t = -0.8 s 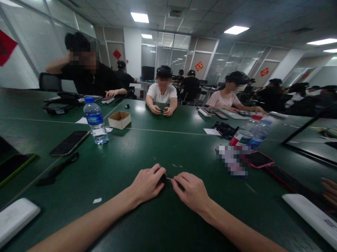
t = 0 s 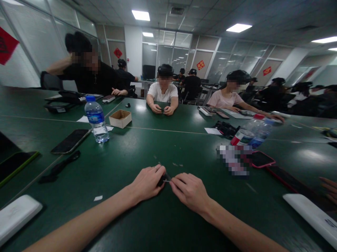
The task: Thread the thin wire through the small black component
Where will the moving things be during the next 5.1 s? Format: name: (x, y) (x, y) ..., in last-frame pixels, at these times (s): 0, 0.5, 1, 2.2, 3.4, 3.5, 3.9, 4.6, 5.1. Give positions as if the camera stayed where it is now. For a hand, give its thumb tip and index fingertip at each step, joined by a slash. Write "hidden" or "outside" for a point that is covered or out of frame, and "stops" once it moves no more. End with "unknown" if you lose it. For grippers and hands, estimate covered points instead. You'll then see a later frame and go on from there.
thin metal wire tool with black handle: (171, 182) (170, 181) (173, 180) (160, 216) (172, 181) (172, 181) (156, 227) (172, 175) (171, 177)
left hand: (163, 181)/(163, 176) (167, 181)/(163, 178) (167, 179)/(162, 178) (166, 178)/(162, 178) (168, 181)/(162, 180) (168, 181)/(162, 180) (167, 177)/(162, 177) (165, 174)/(160, 175) (165, 177)/(160, 177)
right hand: (173, 184)/(171, 183) (173, 184)/(171, 183) (175, 180)/(174, 180) (165, 211)/(167, 211) (176, 183)/(175, 182) (176, 183)/(175, 182) (162, 219)/(164, 217) (177, 177)/(173, 173) (175, 178)/(175, 178)

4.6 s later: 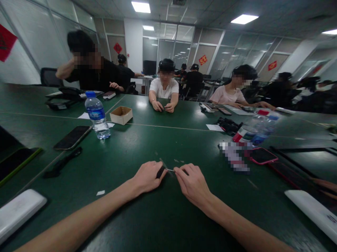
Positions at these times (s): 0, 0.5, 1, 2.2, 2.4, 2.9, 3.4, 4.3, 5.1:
thin metal wire tool with black handle: (173, 171) (172, 173) (172, 173) (173, 177) (173, 177) (159, 217) (172, 173) (157, 235) (172, 174)
left hand: (167, 170)/(162, 171) (167, 173)/(162, 173) (167, 173)/(161, 174) (168, 177)/(161, 177) (169, 178)/(161, 178) (168, 175)/(162, 174) stops
right hand: (179, 173)/(175, 169) (176, 174)/(176, 174) (176, 176)/(175, 176) (176, 179)/(176, 177) (176, 179)/(176, 178) (160, 217)/(165, 211) (175, 175)/(176, 176) (158, 233)/(165, 224) (176, 175)/(177, 174)

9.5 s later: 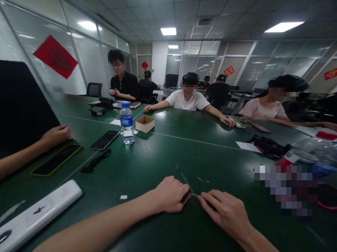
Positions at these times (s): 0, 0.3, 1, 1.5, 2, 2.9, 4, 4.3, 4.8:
thin metal wire tool with black handle: (197, 196) (197, 196) (197, 197) (198, 197) (200, 205) (198, 198) (195, 202) (199, 198) (198, 199)
right hand: (203, 198)/(200, 196) (203, 198)/(201, 196) (203, 199)/(201, 197) (205, 198)/(201, 196) (204, 206)/(201, 204) (203, 199)/(201, 200) (196, 203)/(200, 208) (199, 198)/(205, 205) (199, 202)/(203, 205)

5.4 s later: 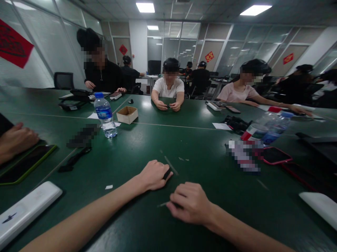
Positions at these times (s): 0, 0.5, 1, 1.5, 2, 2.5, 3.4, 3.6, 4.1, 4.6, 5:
thin metal wire tool with black handle: (167, 204) (179, 174) (179, 173) (178, 175) (179, 177) (178, 174) (179, 174) (179, 174) (179, 173) (177, 174) (163, 222)
right hand: (170, 203)/(174, 202) (180, 176)/(182, 176) (181, 175)/(183, 176) (183, 177)/(183, 176) (179, 178)/(181, 179) (180, 176)/(182, 177) (180, 175)/(182, 177) (179, 175)/(182, 178) (180, 175)/(183, 177) (180, 176)/(182, 177) (167, 218)/(173, 210)

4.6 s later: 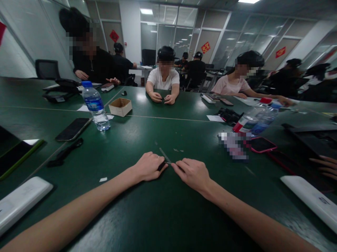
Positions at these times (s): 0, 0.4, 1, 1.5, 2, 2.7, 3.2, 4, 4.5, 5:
thin metal wire tool with black handle: (172, 164) (158, 208) (172, 165) (166, 187) (171, 163) (173, 165) (171, 164) (172, 167) (173, 170) (174, 164)
left hand: (168, 165)/(161, 166) (167, 163)/(161, 163) (168, 165)/(161, 166) (166, 163)/(161, 163) (167, 164)/(161, 165) (167, 165)/(160, 166) (167, 165)/(161, 166) (167, 167)/(161, 167) (168, 166)/(163, 161) (167, 166)/(164, 156)
right hand: (175, 165)/(177, 167) (162, 205)/(168, 197) (175, 166)/(177, 167) (168, 184)/(173, 182) (175, 166)/(177, 167) (174, 166)/(177, 168) (174, 166)/(176, 168) (176, 167)/(178, 168) (172, 171)/(175, 173) (174, 164)/(176, 168)

